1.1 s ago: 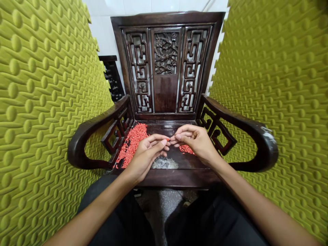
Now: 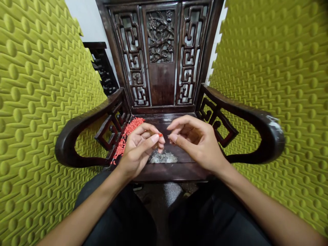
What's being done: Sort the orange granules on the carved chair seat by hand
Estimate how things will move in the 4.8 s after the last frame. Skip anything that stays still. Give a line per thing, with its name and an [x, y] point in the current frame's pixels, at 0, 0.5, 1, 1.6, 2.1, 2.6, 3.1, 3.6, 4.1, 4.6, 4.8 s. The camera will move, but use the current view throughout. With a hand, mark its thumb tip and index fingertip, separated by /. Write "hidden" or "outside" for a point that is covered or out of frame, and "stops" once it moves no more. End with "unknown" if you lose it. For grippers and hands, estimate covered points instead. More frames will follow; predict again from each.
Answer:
small orange plastic piece: [160, 135] [166, 139] [164, 138] [166, 138] [165, 140] [165, 138] hidden hidden hidden hidden hidden
left hand: [161, 137]/[159, 134] [166, 136]/[166, 140] [165, 135]/[163, 140] [166, 136]/[163, 142] [167, 136]/[164, 145] [165, 134]/[162, 141] [155, 131]/[155, 131] [173, 159]/[185, 151] [169, 157]/[184, 150] [174, 157]/[189, 145] [171, 157]/[185, 144]
right hand: [167, 138]/[170, 131] [170, 139]/[169, 132] [168, 140]/[166, 136] [169, 140]/[168, 142] [167, 143]/[168, 143] [166, 140]/[165, 139] [174, 141]/[174, 141] [190, 140]/[185, 137] [177, 129]/[172, 140] [159, 147]/[168, 138] [159, 146]/[166, 138]

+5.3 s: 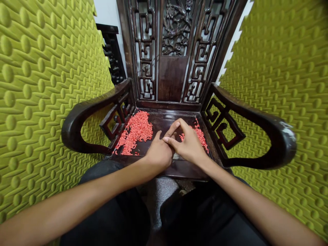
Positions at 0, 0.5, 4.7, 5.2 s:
left hand: [172, 153]/[178, 143] [148, 140]/[148, 136] unknown
right hand: [165, 138]/[172, 133] [170, 149]/[168, 149] [166, 153]/[165, 149] [163, 152]/[162, 148]

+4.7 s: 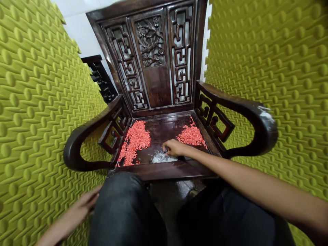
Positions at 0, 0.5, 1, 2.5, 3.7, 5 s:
right hand: [166, 157]/[164, 153] [163, 156]/[161, 153] [165, 155]/[161, 157] [154, 135]/[157, 134] [151, 131]/[154, 132] [152, 137]/[149, 136]

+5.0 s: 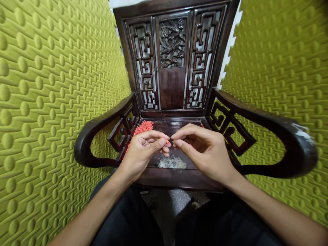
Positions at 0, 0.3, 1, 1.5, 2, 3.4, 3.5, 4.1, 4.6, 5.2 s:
left hand: [170, 140]/[169, 140] [170, 140]/[170, 140] [173, 143]/[171, 144] [170, 141]/[169, 145] [173, 142]/[170, 147] [172, 140]/[170, 144] [173, 141]/[170, 144] [169, 140]/[171, 143] [172, 145]/[173, 148] [150, 146]/[148, 145]
right hand: [175, 142]/[172, 141] [176, 142]/[173, 140] [178, 144]/[172, 143] [174, 144]/[172, 145] [178, 147]/[173, 148] [175, 144]/[172, 145] [175, 144]/[172, 145] [172, 142]/[170, 142] [173, 145]/[174, 146] [197, 138]/[200, 139]

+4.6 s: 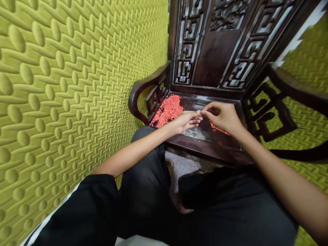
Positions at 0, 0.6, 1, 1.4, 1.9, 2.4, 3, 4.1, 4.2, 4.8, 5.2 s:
small orange plastic piece: hidden hidden hidden hidden hidden [196, 104] [199, 112] stops
left hand: [200, 113]/[201, 115] [176, 115]/[174, 114] [174, 122]/[172, 120] [176, 118]/[174, 118] [188, 105]/[189, 105] [196, 104]/[194, 103] [201, 110]/[199, 116] [201, 108]/[198, 116] [201, 108]/[198, 115] [202, 109]/[200, 116] [203, 110]/[200, 117]
right hand: [203, 112]/[203, 113] [225, 117]/[227, 119] [201, 126]/[200, 124] [192, 132]/[191, 132] [196, 127]/[192, 128] [196, 112]/[197, 113] [206, 109]/[205, 105] [205, 112]/[202, 112] stops

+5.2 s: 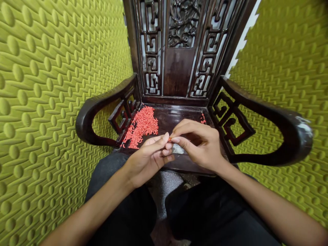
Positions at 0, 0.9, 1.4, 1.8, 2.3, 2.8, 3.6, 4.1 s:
left hand: [172, 136]/[171, 143] [169, 135]/[167, 142] [169, 135]/[169, 143] [169, 135]/[170, 144] [167, 134]/[168, 141] [165, 128]/[163, 128] [151, 132]/[153, 133] [153, 134]/[153, 134]
right hand: [173, 140]/[172, 141] [174, 140]/[172, 141] [175, 140]/[172, 144] [177, 139]/[172, 147] [171, 140]/[167, 139] [180, 125]/[180, 125] [171, 146]/[170, 145] [174, 144]/[169, 145]

